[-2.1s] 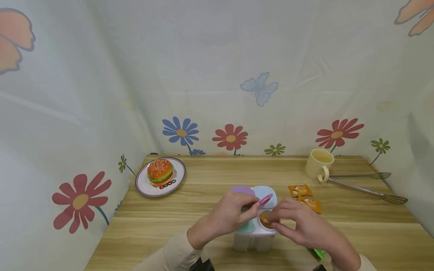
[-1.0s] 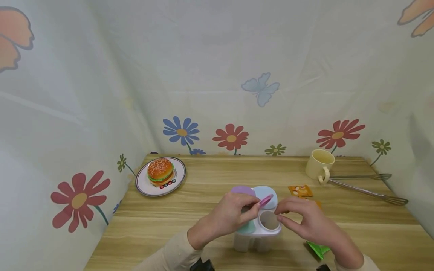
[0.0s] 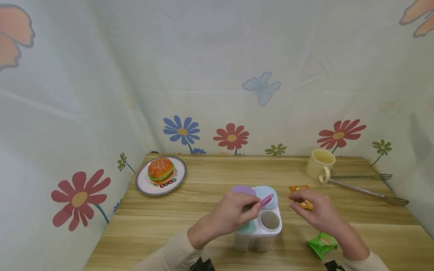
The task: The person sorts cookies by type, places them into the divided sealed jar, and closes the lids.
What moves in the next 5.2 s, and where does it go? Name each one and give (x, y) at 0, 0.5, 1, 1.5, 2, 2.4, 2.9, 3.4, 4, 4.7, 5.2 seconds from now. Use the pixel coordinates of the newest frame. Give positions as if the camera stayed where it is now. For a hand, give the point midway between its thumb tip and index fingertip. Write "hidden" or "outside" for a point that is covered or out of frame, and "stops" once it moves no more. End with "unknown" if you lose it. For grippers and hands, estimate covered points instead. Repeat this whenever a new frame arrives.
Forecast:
right hand: (284, 201) (289, 197) (296, 194) (301, 195) (300, 199) (301, 202) (303, 204) (304, 206) (306, 204) (303, 200) (302, 197)

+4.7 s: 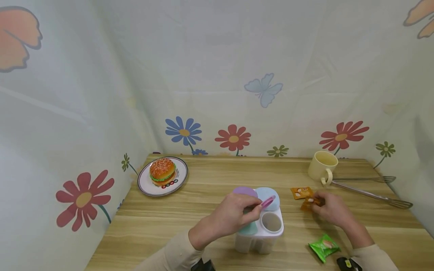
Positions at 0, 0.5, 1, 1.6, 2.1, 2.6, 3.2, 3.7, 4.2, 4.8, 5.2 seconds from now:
orange cookie packet: (311, 204) (309, 202) (307, 201) (304, 199) (302, 199) (301, 199) (298, 200) (295, 201) (293, 202) (287, 205) (281, 207)
right hand: (305, 201) (304, 199) (302, 196) (300, 194) (298, 194) (297, 194) (296, 196) (293, 198) (291, 200) (285, 202) (277, 204)

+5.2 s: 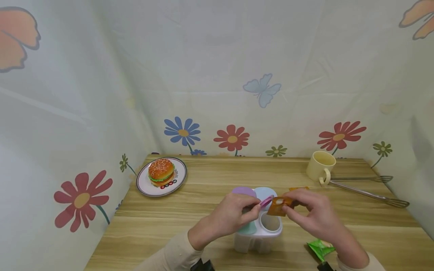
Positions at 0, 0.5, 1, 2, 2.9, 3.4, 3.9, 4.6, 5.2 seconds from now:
orange cookie packet: (279, 206) (275, 208) (273, 211) (273, 217) (268, 222) hidden hidden hidden hidden
right hand: (276, 204) (271, 205) (270, 208) (268, 214) (267, 220) (268, 225) (268, 223) (277, 206) (286, 195)

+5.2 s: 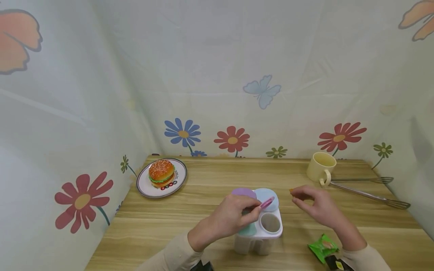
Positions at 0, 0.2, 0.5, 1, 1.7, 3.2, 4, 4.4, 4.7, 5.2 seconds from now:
orange cookie packet: (297, 193) (297, 193) (297, 193) (299, 194) (298, 194) (300, 203) (303, 219) (305, 219) (305, 219) (301, 214)
right hand: (286, 196) (288, 194) (290, 192) (291, 190) (291, 192) (294, 201) (294, 209) stops

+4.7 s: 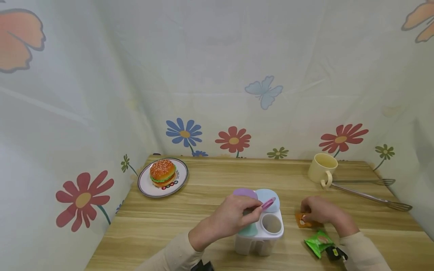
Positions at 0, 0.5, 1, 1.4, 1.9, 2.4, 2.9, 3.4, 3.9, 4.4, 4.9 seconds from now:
orange cookie packet: (307, 220) (302, 215) (301, 206) (297, 203) (296, 200) (295, 201) (294, 203) (292, 205) (288, 208) (283, 211) (278, 213)
right hand: (296, 215) (295, 213) (293, 204) (293, 201) (291, 199) (290, 199) (290, 201) (289, 204) (285, 206) (280, 209) (275, 211)

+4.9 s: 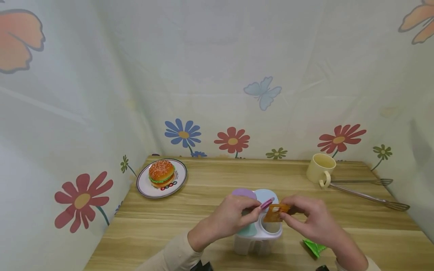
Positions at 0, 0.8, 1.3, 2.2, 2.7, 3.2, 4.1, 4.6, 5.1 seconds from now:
pink jar lid: (267, 204) (267, 203) (267, 204) (266, 204) (267, 205) (267, 209) (269, 219) (270, 223) (270, 224)
orange cookie packet: (277, 213) (273, 218) (272, 220) (270, 225) (271, 227) (271, 227) (271, 227) hidden hidden
left hand: (257, 208) (256, 208) (257, 208) (256, 208) (257, 209) (259, 211) (262, 222) (263, 226) (263, 226)
right hand: (274, 211) (268, 216) (270, 218) (273, 223) (272, 228) (269, 227) (264, 224) stops

